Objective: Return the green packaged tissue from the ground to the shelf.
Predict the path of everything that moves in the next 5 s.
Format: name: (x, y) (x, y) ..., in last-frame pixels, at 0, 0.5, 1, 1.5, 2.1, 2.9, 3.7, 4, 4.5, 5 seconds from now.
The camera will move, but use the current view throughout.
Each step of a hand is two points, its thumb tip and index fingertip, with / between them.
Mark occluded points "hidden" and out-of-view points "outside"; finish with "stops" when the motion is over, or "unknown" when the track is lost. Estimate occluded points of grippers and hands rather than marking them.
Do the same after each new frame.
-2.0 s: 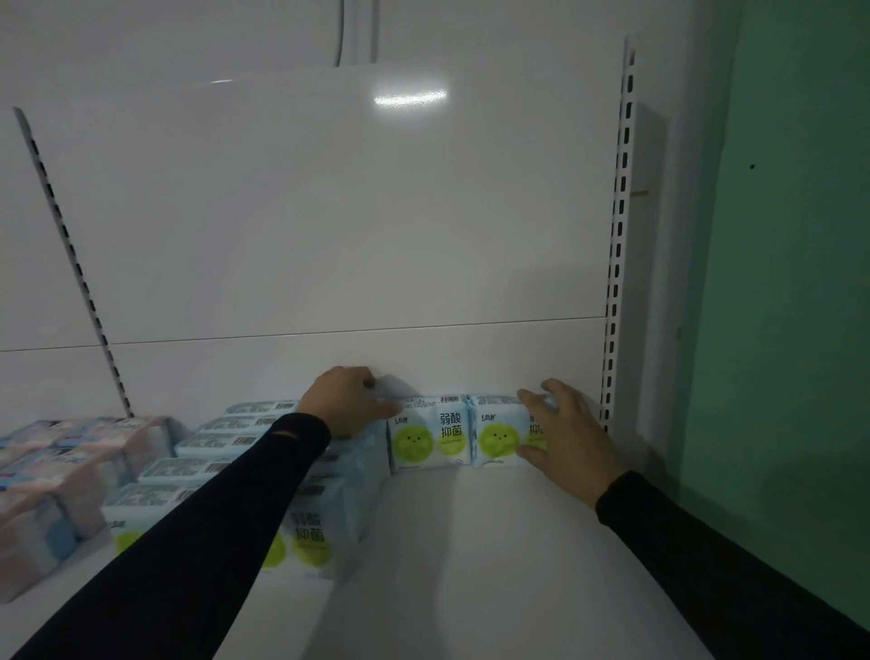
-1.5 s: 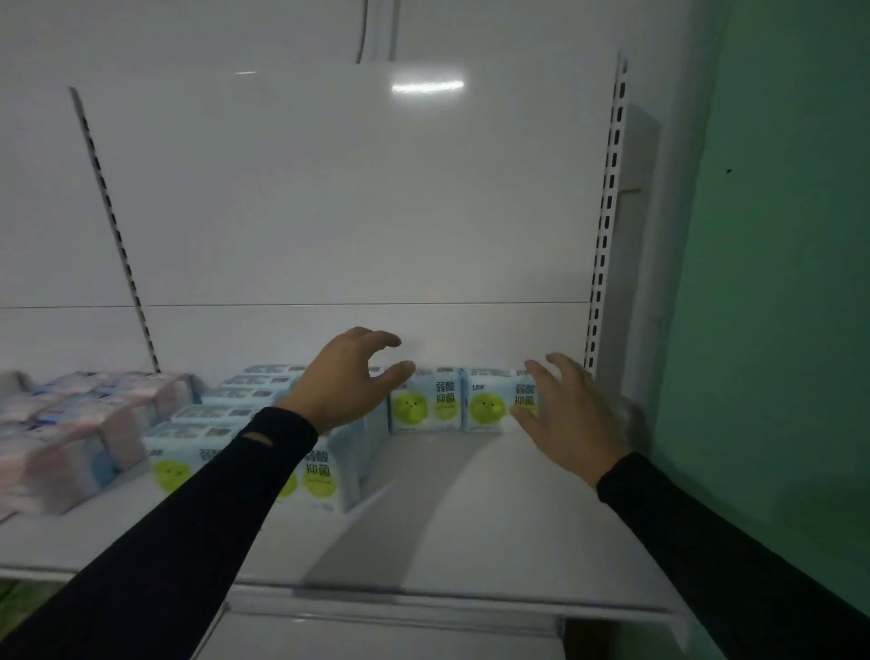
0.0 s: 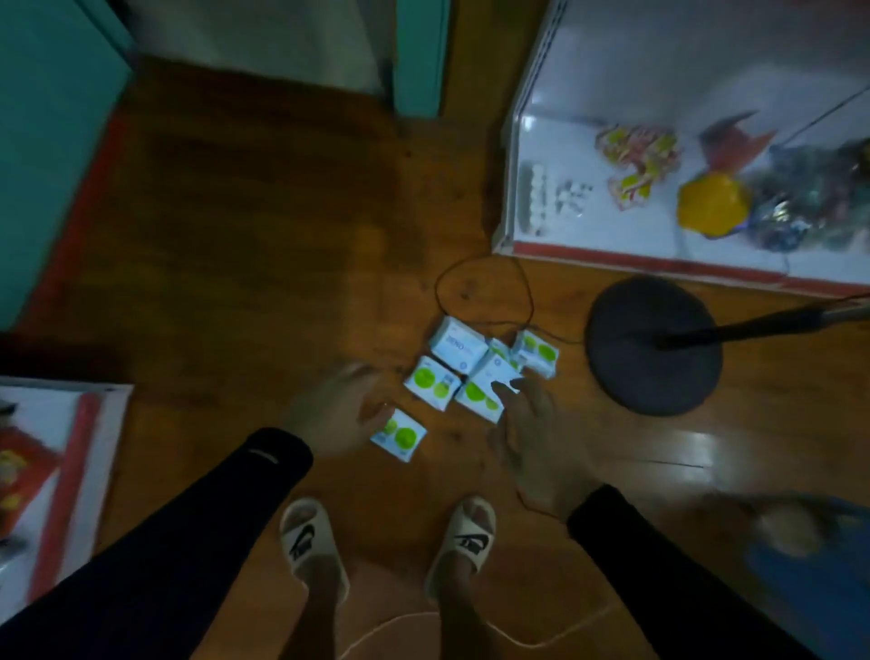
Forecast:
light blue tissue pack with green circles: (398, 434) (369, 410) (332, 380) hidden hidden hidden hidden hidden hidden hidden
light blue tissue pack with green circles: (432, 382) (425, 381) (384, 358) hidden hidden hidden hidden hidden hidden hidden

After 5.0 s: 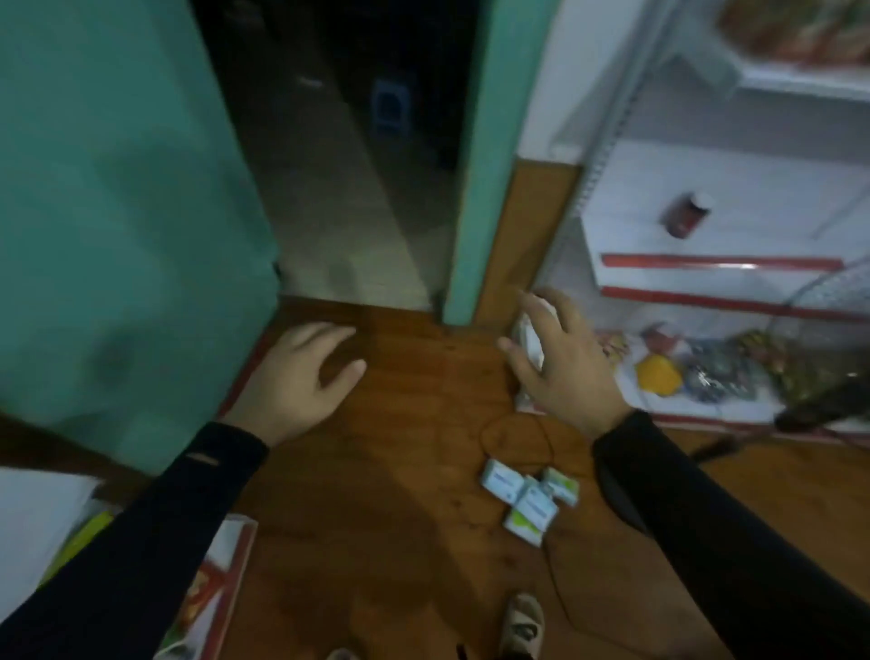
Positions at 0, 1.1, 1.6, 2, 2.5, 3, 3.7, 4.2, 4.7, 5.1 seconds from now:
light blue tissue pack with green circles: (503, 480) (513, 485) (516, 478) (499, 362) (204, 273) hidden hidden hidden hidden hidden
light blue tissue pack with green circles: (536, 505) (539, 500) (545, 490) (556, 376) (392, 202) outside outside outside outside outside
left hand: (363, 360)/(352, 328) (507, 497)/(517, 479) (509, 471)/(519, 466) (494, 372)/(493, 358) (186, 267)/(158, 239) unknown
right hand: (507, 337)/(522, 297) (531, 514)/(539, 499) (550, 503)/(550, 483) (562, 391)/(561, 374) (405, 201)/(388, 152) outside unknown

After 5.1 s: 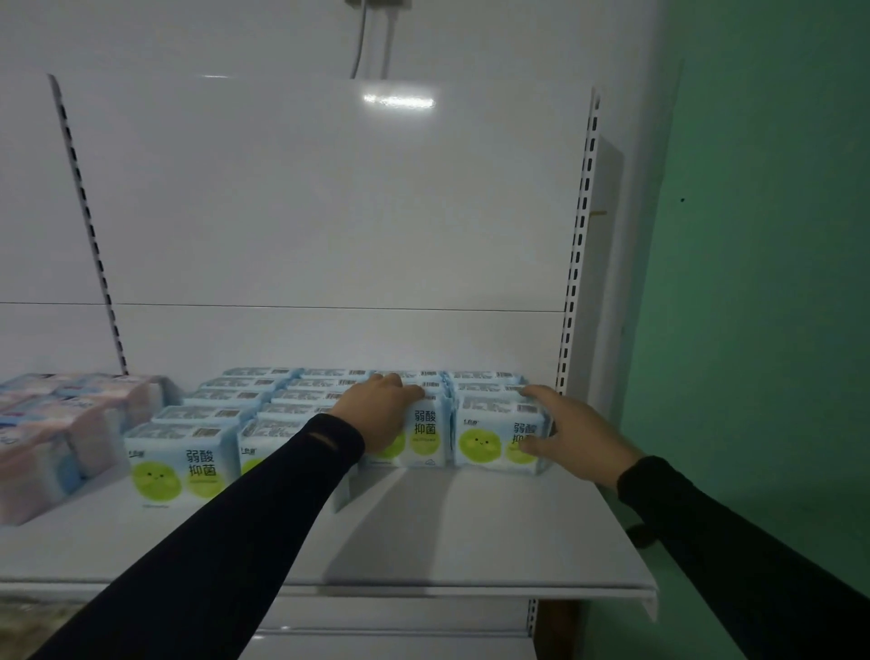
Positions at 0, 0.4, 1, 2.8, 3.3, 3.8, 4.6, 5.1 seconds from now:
light blue tissue pack with green circles: (415, 430) (412, 432) (406, 412) stops
light blue tissue pack with green circles: (499, 434) (488, 432) (489, 420) stops
light blue tissue pack with green circles: hidden hidden hidden hidden hidden hidden outside (417, 518)
left hand: (399, 417)/(425, 389) (404, 417)/(423, 382) (424, 423)/(420, 379) unknown
right hand: (517, 444)/(518, 389) (498, 445)/(506, 384) (497, 434)/(509, 375) unknown

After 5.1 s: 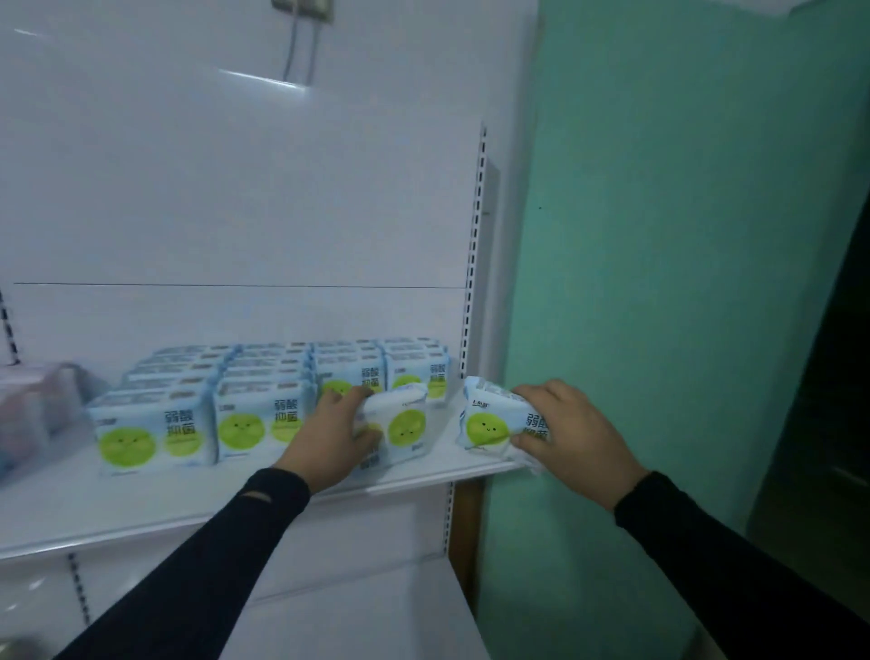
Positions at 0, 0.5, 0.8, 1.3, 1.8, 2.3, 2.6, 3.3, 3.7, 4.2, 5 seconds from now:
light blue tissue pack with green circles: (390, 427) (400, 403) (390, 401) (377, 414) (363, 399) (362, 393) stops
light blue tissue pack with green circles: (504, 422) (469, 408) (469, 406) (465, 403) (439, 392) (421, 386) (429, 385) stops
left hand: (378, 432)/(372, 388) (381, 410)/(372, 339) (399, 397)/(389, 349) (377, 407)/(390, 370) (357, 388)/(373, 358) (347, 388)/(354, 344) (381, 379)/(376, 338) (634, 552)/(619, 525) outside unknown
right hand: (515, 439)/(514, 396) (475, 415)/(469, 374) (473, 410)/(464, 371) (470, 411)/(459, 369) (447, 398)/(438, 356) (420, 395)/(423, 344) (439, 386)/(442, 345) (836, 628)/(862, 571) unknown

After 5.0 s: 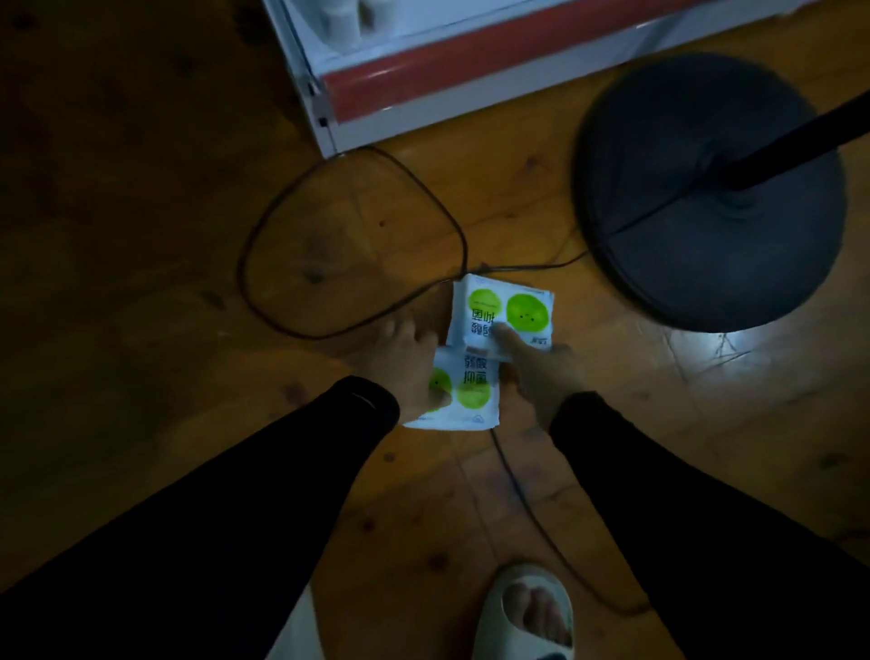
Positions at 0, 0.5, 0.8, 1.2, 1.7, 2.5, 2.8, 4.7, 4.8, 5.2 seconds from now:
light blue tissue pack with green circles: (455, 389) (53, 243) hidden hidden hidden hidden hidden hidden hidden hidden
light blue tissue pack with green circles: (503, 317) (461, 83) hidden hidden hidden hidden hidden hidden hidden hidden
left hand: (450, 392)/(428, 350) outside unknown
right hand: (495, 323)/(501, 345) outside unknown

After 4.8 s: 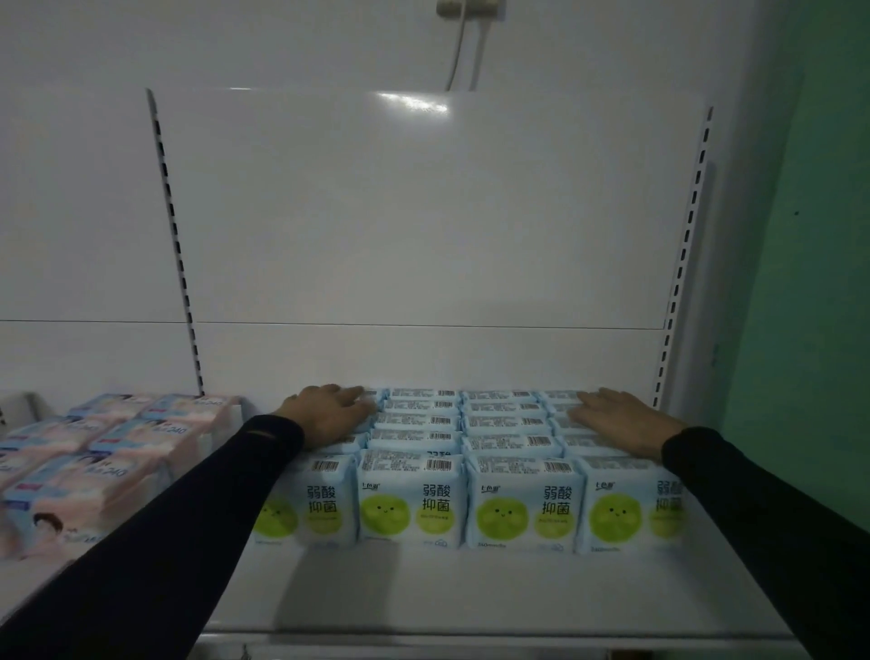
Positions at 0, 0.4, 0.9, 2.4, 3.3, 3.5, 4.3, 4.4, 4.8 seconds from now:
left hand: (373, 406)/(359, 395) (349, 418)/(338, 388) (367, 442)/(348, 417) (558, 533)/(549, 433) (589, 526)/(574, 408) (610, 532)/(588, 420) (501, 540)/(494, 414) (484, 541)/(479, 414) (435, 524)/(448, 419)
right hand: (572, 406)/(574, 395) (580, 441)/(591, 407) (570, 448)/(588, 417) (620, 540)/(592, 422) (626, 538)/(596, 415) (647, 541)/(609, 413) (595, 532)/(568, 405) (559, 536)/(540, 409) (502, 529)/(497, 416)

